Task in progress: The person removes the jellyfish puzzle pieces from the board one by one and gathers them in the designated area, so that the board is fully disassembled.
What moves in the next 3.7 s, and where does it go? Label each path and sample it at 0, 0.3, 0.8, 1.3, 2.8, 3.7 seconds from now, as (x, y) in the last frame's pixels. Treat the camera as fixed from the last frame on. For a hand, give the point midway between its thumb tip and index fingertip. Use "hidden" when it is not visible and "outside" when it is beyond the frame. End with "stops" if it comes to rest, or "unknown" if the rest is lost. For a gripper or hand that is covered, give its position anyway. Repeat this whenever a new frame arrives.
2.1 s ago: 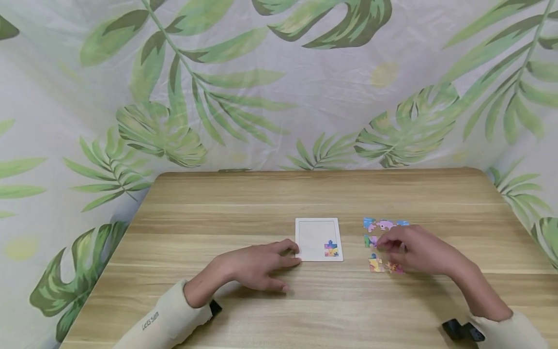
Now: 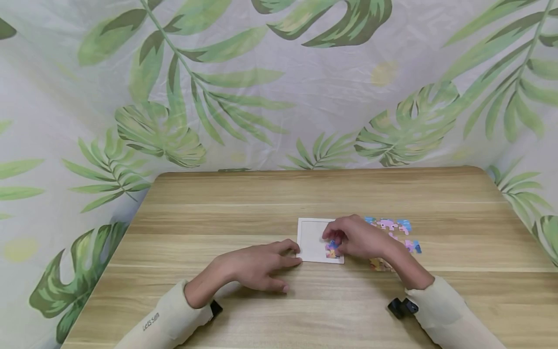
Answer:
blue, purple and orange corner puzzle piece: (332, 250) (328, 248) (329, 248) (351, 245) (420, 264) (417, 264)
right hand: (319, 245) (318, 244) (318, 244) (337, 239) (406, 256) (402, 258)

